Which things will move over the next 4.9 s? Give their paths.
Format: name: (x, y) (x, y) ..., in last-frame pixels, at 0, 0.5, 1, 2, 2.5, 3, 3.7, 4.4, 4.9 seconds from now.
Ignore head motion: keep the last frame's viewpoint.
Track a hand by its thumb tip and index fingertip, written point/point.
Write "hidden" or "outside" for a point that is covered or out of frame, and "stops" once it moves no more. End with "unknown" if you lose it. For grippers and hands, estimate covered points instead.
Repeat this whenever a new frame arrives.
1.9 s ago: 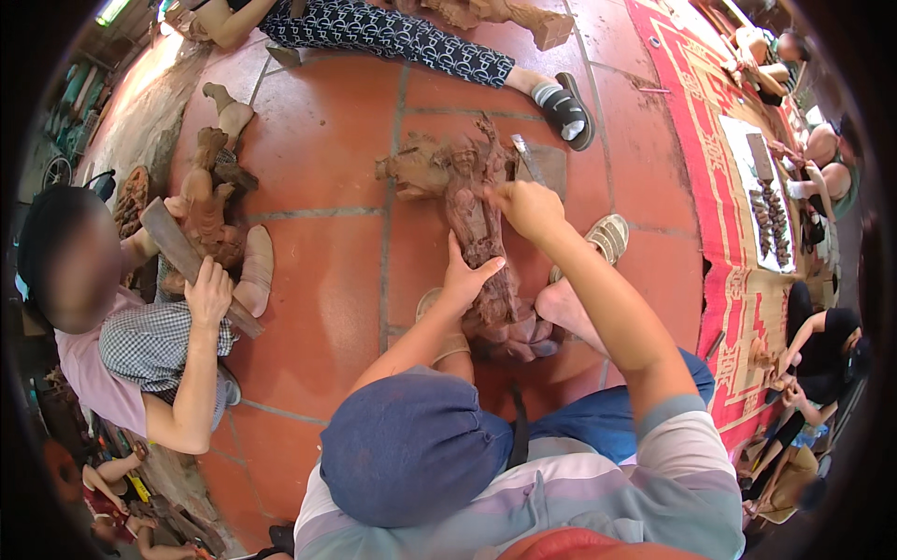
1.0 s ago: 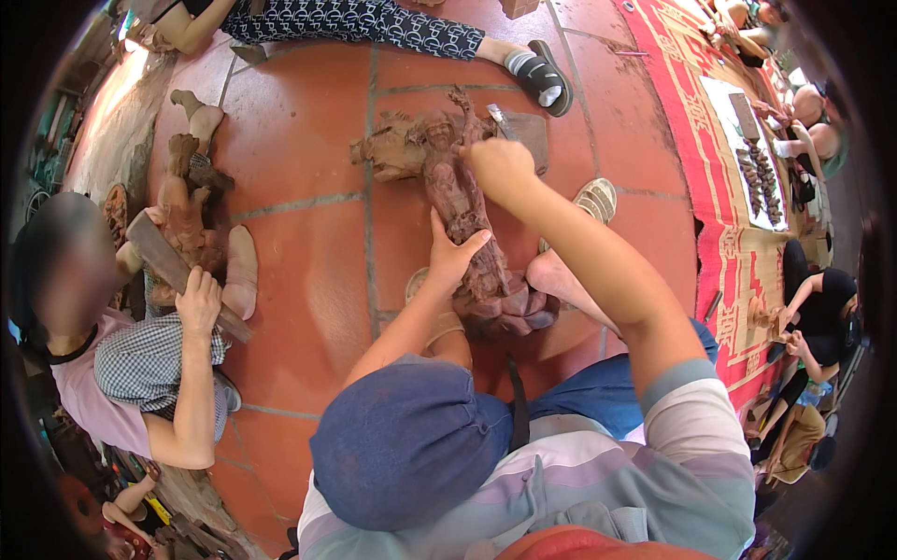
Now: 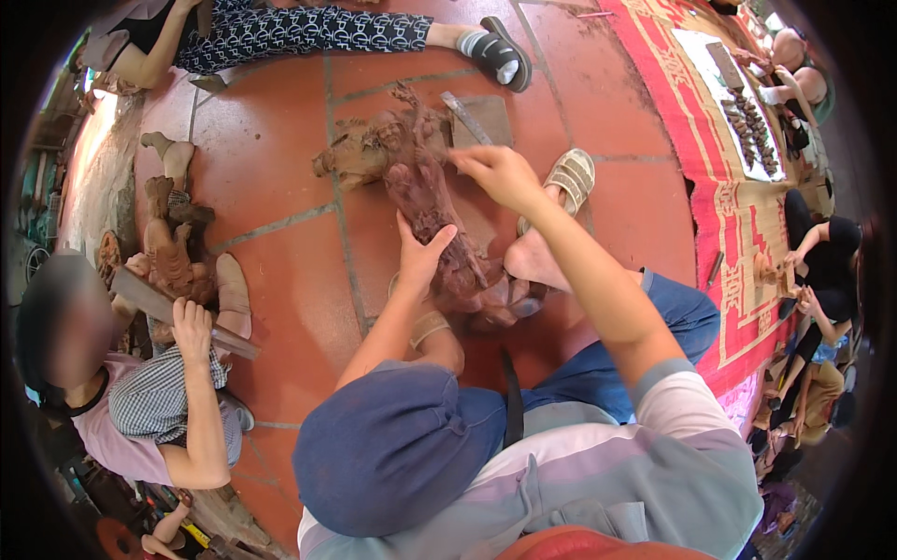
folded brown sandpaper strip: (443, 155) (433, 173) (418, 193) (516, 282) (500, 277) (485, 271) (514, 337) (512, 321) (515, 349)
left hand: (453, 227)/(409, 203) (456, 227)/(416, 200) (459, 240)/(415, 207) (242, 386)/(232, 363) (482, 324)/(470, 294) (490, 327)/(483, 310) (502, 342)/(510, 313) (494, 345)/(491, 327) (524, 326)/(516, 304)
right hand: (460, 163)/(455, 157) (448, 186)/(448, 178) (448, 208)/(442, 195) (528, 299)/(518, 281) (455, 233)/(455, 228) (480, 276)/(489, 274) (518, 352)/(505, 339) (529, 311)/(511, 298) (518, 338)/(514, 318)

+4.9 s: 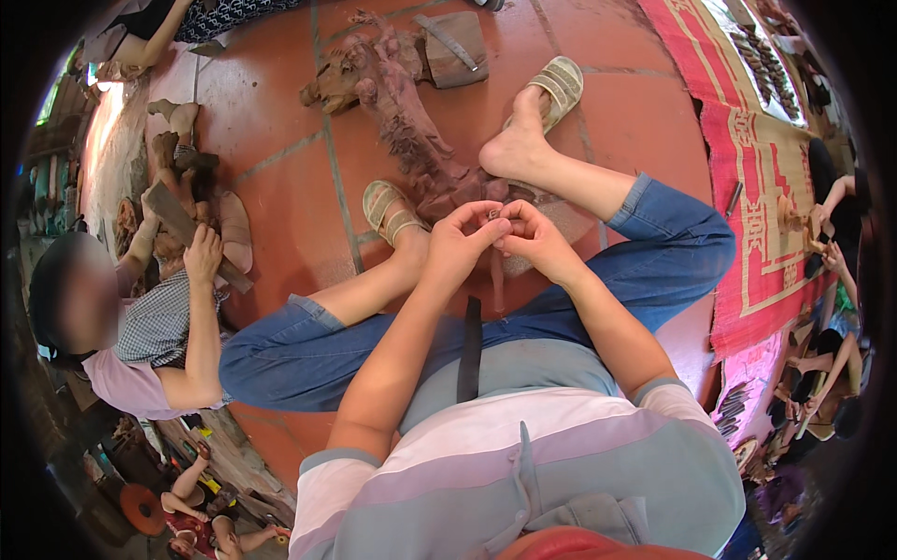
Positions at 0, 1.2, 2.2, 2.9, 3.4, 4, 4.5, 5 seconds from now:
folded brown sandpaper strip: (496, 252) (506, 247) (487, 192) (520, 172) (521, 171) (504, 181) (444, 149) hidden
left hand: (503, 224)/(497, 204) (487, 219)/(486, 210) (410, 167)/(377, 169) (467, 190)/(406, 153) (487, 198)/(407, 174) (483, 190)/(397, 184) (485, 203)/(404, 184) (494, 209)/(408, 186)
right hand: (498, 239)/(495, 219) (496, 235)/(492, 229) (495, 206)/(489, 185) (526, 181)/(524, 169) (525, 186)/(528, 170) (516, 200)/(515, 181) (467, 166)/(460, 151) (464, 153)/(455, 143)

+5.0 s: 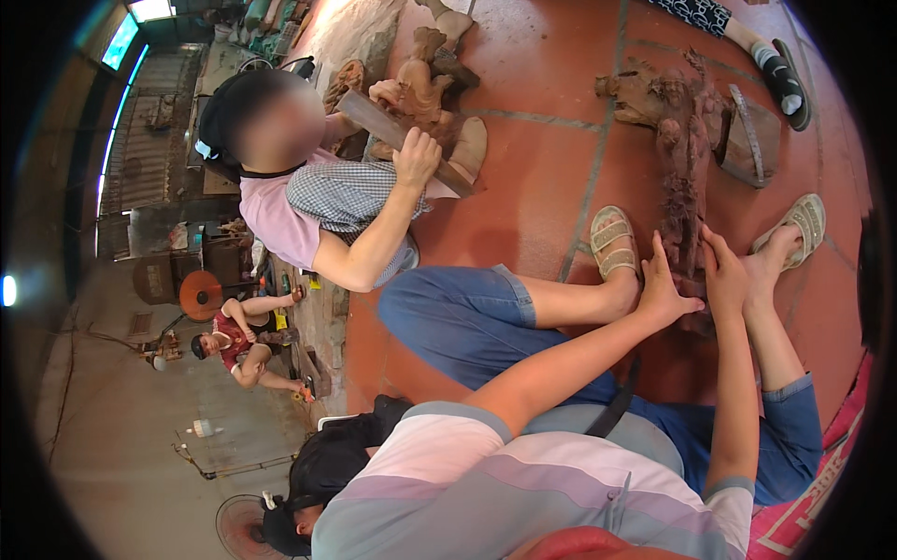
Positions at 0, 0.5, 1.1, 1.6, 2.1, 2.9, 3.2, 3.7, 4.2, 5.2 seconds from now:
right hand: (708, 244)/(707, 230) (709, 255)/(709, 243) (701, 256)/(704, 253) (696, 222)/(700, 221) (695, 257)/(698, 254) (696, 231)/(700, 223) (694, 229)/(694, 223) (692, 253)/(694, 246) (690, 218)/(695, 217) (692, 220)/(697, 220)

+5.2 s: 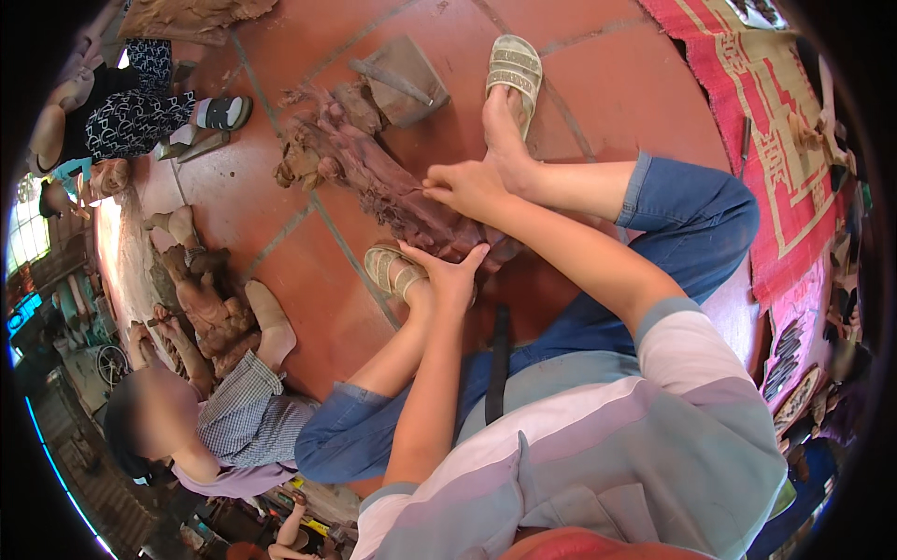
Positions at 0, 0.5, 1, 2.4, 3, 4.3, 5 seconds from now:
carved reddish wooden statue: (385, 182) (381, 181) (384, 179) (379, 183) (376, 183) (384, 186) (382, 205)
left hand: (483, 244)/(405, 243) (482, 246)/(402, 245) (485, 246)/(403, 242) (485, 245)/(406, 242) (476, 244)/(399, 241) (299, 94)/(269, 95) (279, 130)/(273, 128)
right hand: (420, 191)/(426, 184) (414, 187)/(407, 172) (389, 173)/(395, 166) (393, 162)/(397, 155) (407, 181)/(412, 176) (513, 206)/(505, 190) (507, 207)/(499, 192)

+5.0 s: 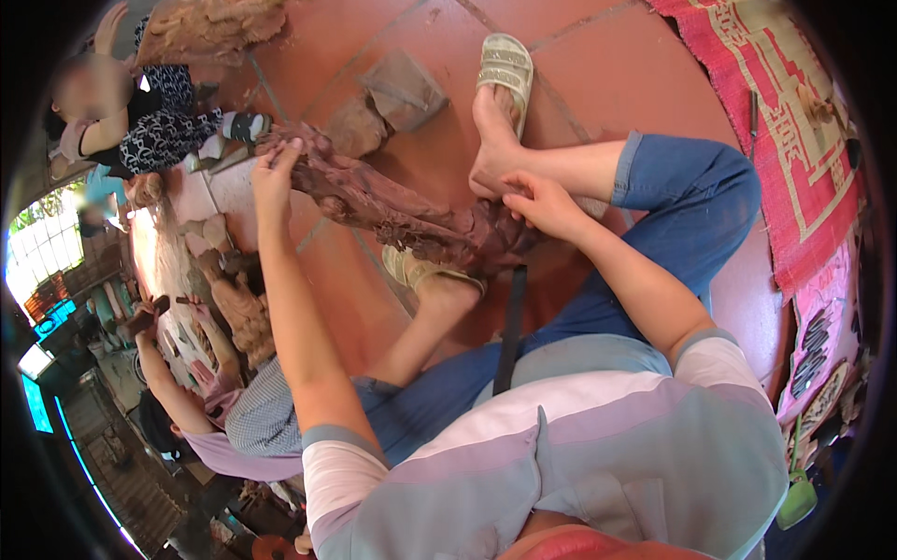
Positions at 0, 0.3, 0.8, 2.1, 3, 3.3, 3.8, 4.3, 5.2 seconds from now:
carved reddish wooden statue: (392, 207) (395, 262) (430, 310) (576, 250) (600, 187) (596, 181) (573, 192) (591, 169) (567, 181)
folded brown sandpaper strip: (512, 209) (511, 209) (505, 200) (664, 194) (662, 232) (669, 221) (674, 224) (691, 212) (677, 200)
left hand: (294, 145)/(289, 144) (274, 246)/(264, 234) (321, 397)/(321, 373) (340, 350)/(416, 384) (325, 108)/(424, 86) (323, 150)/(434, 81) (420, 132)/(446, 113) (461, 58)/(471, 43) (379, 108)/(381, 86)
right hand: (507, 202)/(501, 189) (519, 223)/(522, 216) (506, 209)/(505, 202) (663, 199)/(660, 198) (662, 230)/(660, 228) (668, 219)/(665, 216) (664, 241)/(668, 236) (686, 214)/(684, 209) (683, 243)/(691, 232)

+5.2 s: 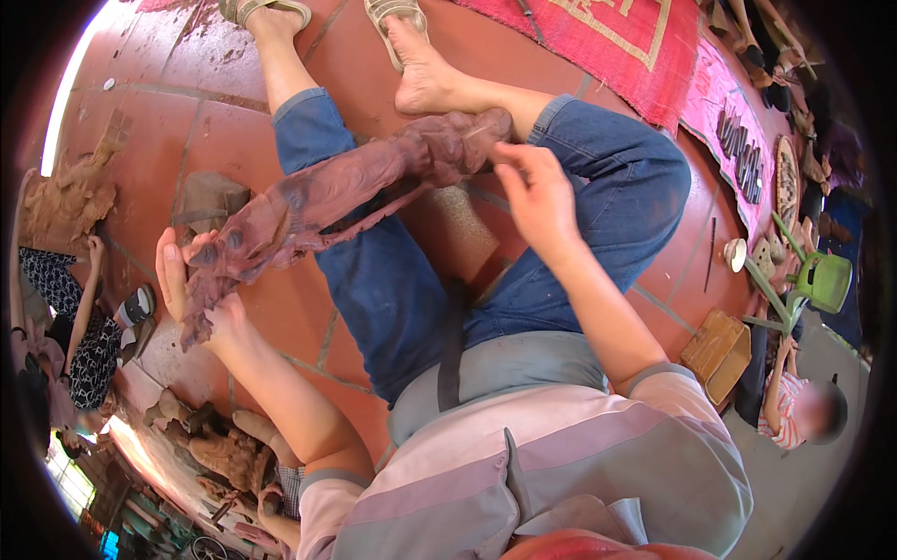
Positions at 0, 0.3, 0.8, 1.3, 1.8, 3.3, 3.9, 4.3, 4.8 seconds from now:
carved reddish wooden statue: (348, 193) (346, 205) (353, 218) (353, 215) (350, 220) (348, 226) (347, 225) (343, 229) (339, 227)
folded brown sandpaper strip: (474, 126) (462, 127) (456, 112) (440, 140) (410, 122) (496, 172) (496, 175) (408, 119) (413, 117)
left hand: (165, 254)/(165, 232) (177, 273)/(180, 251) (200, 305)/(201, 282) (196, 300)/(197, 278) (205, 314)/(205, 288) (213, 309)/(212, 282) (211, 306)/(211, 279) (212, 306)/(211, 279) (217, 302)/(221, 275)
right hand: (501, 159)/(503, 143) (470, 139)/(474, 135) (469, 124)/(473, 116) (455, 147)/(453, 137) (432, 142)/(430, 133) (504, 179)/(505, 170) (505, 180)/(506, 172) (432, 135)/(432, 125) (433, 132)/(435, 123)

